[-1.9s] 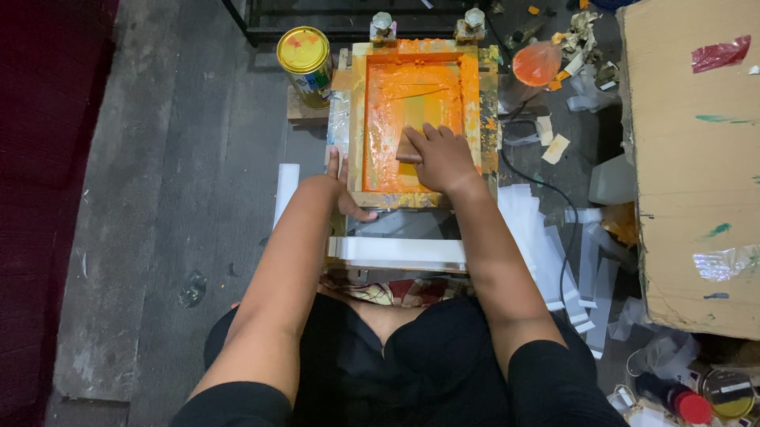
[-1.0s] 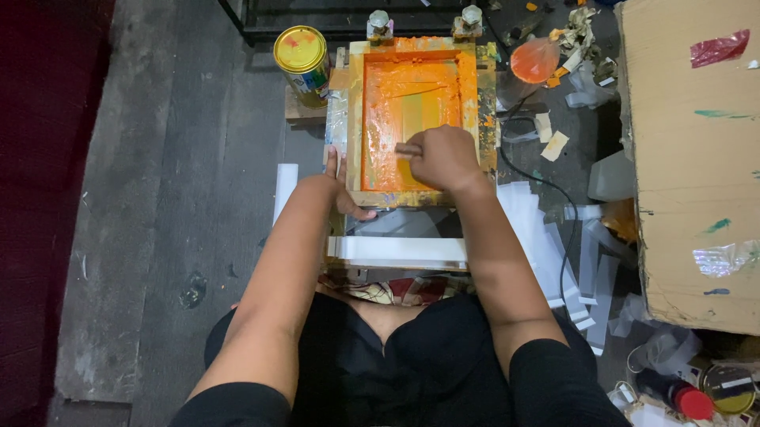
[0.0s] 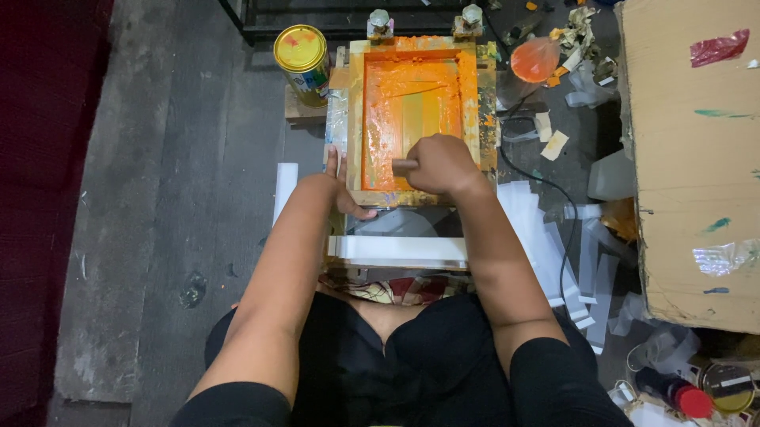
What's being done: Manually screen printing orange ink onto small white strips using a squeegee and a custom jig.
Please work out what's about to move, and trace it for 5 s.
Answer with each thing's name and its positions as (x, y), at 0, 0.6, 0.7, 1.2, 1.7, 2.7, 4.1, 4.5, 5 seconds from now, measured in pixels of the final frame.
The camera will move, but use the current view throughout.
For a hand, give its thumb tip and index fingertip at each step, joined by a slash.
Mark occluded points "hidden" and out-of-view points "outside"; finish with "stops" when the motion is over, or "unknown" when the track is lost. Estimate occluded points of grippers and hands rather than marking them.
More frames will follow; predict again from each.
wooden squeegee: (416, 167) (422, 152) (422, 152) (419, 177) (423, 143) (424, 137) (421, 181) (446, 195) (470, 170)
right hand: (418, 167)/(423, 180) (420, 160)/(411, 136) (422, 162)/(411, 139) (421, 186)/(412, 181) (418, 152)/(411, 140) (422, 150)/(412, 134) (416, 187)/(414, 190) (457, 202)/(434, 185) (466, 184)/(454, 155)

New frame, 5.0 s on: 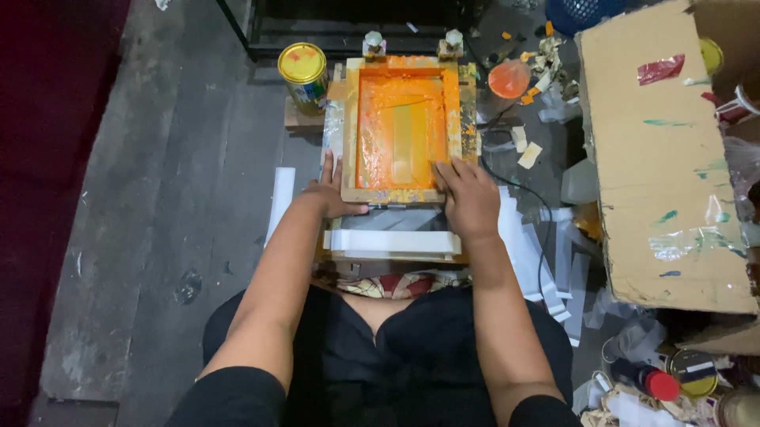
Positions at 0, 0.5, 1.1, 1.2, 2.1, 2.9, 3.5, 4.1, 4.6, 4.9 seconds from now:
wooden squeegee: (451, 176) (452, 174) (454, 176) (454, 175) (456, 168) (463, 145) (464, 132) stops
orange-inked wooden screen frame: (401, 130) (401, 130) (403, 129) (403, 128) (406, 124) (403, 110) (404, 102) stops
left hand: (376, 211)/(345, 159) (372, 211)/(342, 157) (370, 212)/(340, 157) (368, 211)/(338, 158) (365, 210)/(341, 160) (372, 208)/(336, 163) (378, 198)/(362, 181) (399, 212)/(396, 204) (393, 198)/(393, 201) (389, 208)/(393, 198)
right hand: (449, 188)/(437, 162) (432, 206)/(433, 166) (429, 208)/(433, 161) (429, 208)/(432, 161) (429, 202)/(431, 167) (428, 179)/(443, 149) (429, 168)/(447, 135) stops

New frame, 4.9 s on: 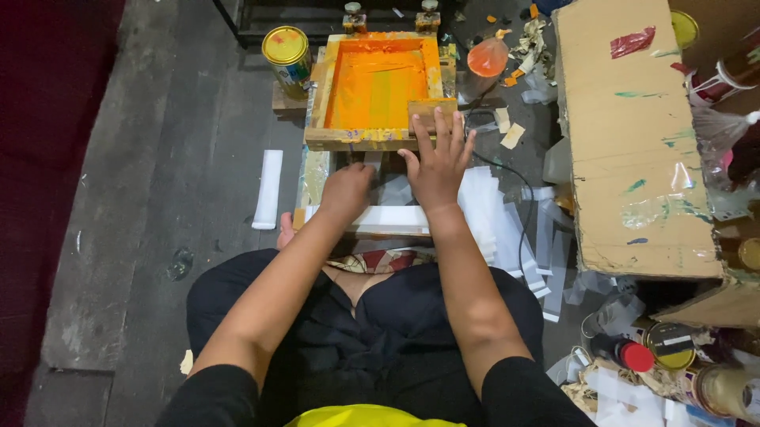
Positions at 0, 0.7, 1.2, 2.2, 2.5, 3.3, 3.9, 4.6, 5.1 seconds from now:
wooden squeegee: (432, 116) (428, 142) (428, 144) (423, 135) stops
translucent white strip: (373, 163) (326, 230) (312, 250) (298, 311) (292, 308) (302, 305) (321, 251) (350, 202) (360, 218)
left hand: (362, 188)/(366, 179) (300, 224)/(311, 217) (288, 233)/(291, 221) (307, 245)/(306, 235) (293, 237)/(295, 229) (286, 260)/(286, 249) (291, 263)/(298, 246) (314, 234)/(314, 220) (325, 233)/(319, 219)
right hand: (399, 150)/(412, 117) (404, 175)/(406, 138) (398, 179)/(396, 160) (360, 233)/(367, 223) (377, 217)/(380, 206) (381, 249)/(375, 244) (392, 215)/(385, 209) (437, 182)/(402, 163) (339, 219)/(331, 208)

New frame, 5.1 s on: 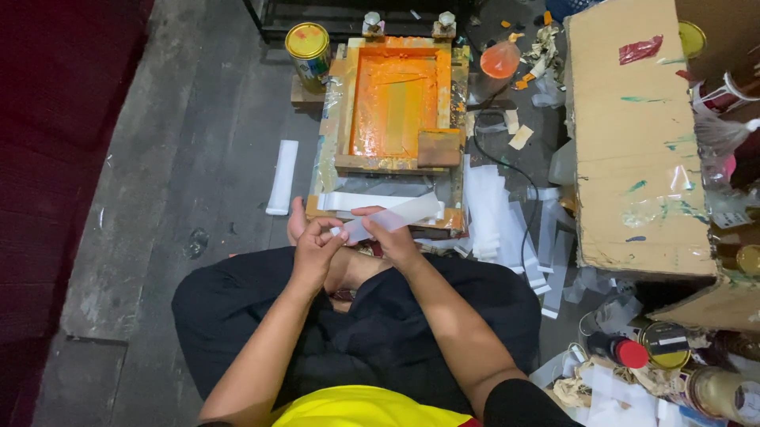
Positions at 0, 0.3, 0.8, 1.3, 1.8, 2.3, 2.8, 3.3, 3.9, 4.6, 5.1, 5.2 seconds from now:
translucent white strip: (387, 218) (385, 219) (342, 219) (347, 212) (351, 210) (359, 216) (351, 211) (361, 205) (370, 203) (373, 204) (364, 209) (361, 211)
left hand: (345, 235)/(340, 222) (342, 229)/(333, 210) (298, 223)/(289, 209) (295, 212)/(296, 197) (360, 208)/(363, 181) (385, 199)/(397, 184) (348, 200)/(361, 183) (315, 199)/(328, 181) (322, 203)/(329, 195) (326, 210)/(327, 209) (325, 222)/(321, 213) (323, 227)/(318, 217)
right hand: (360, 222)/(353, 211) (365, 216)/(358, 212) (387, 202)/(379, 199) (405, 195)/(393, 188) (407, 194)/(395, 187) (399, 196)/(389, 192) (408, 191)/(399, 183) (420, 185)/(410, 176) (425, 182)/(418, 173) (424, 182)/(421, 172) (411, 189)/(410, 178) (408, 191)/(407, 181)

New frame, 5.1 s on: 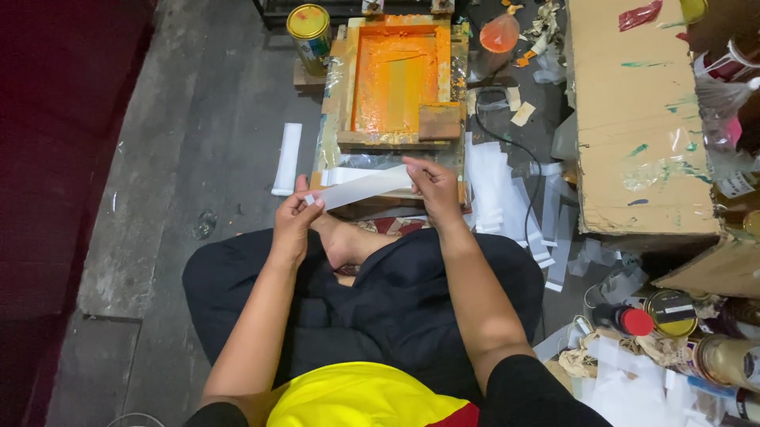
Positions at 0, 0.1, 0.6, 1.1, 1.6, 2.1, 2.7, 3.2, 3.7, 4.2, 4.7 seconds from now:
translucent white strip: (361, 187) (359, 190) (325, 225) (329, 214) (274, 178) (270, 160) (280, 169) (285, 172) stops
left hand: (323, 201)/(319, 193) (321, 206)/(316, 196) (290, 245)/(280, 224) (286, 240)/(291, 230) (274, 213)/(279, 205) (277, 202)/(277, 189) (279, 205)/(280, 193) (279, 202)/(282, 194) (283, 202)/(285, 192) (290, 201)/(274, 185) (298, 206)/(276, 180)
right hand: (407, 167)/(406, 157) (404, 169)/(403, 160) (372, 217)/(370, 211) (373, 201)/(375, 204) (289, 162)/(285, 153) (274, 124)/(272, 119) (291, 139)/(290, 136) (297, 148)/(305, 136) (291, 148)/(299, 138) (286, 156)/(296, 138) (288, 157)/(294, 138)

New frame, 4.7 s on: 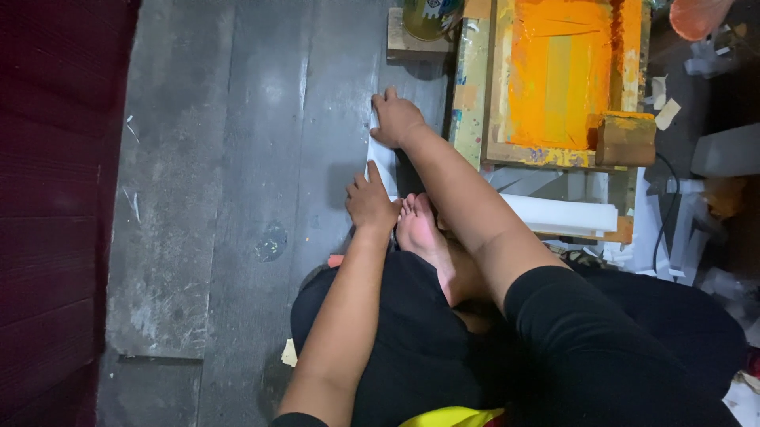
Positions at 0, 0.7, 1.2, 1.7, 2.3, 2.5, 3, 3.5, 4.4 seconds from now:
left hand: (400, 202)/(368, 164) (402, 200)/(372, 161) (397, 200)/(375, 160) (390, 194)/(376, 159) (389, 197)/(375, 160) (390, 201)/(379, 159) (383, 198)/(380, 157) (385, 199)/(380, 158) (387, 198)/(377, 150)

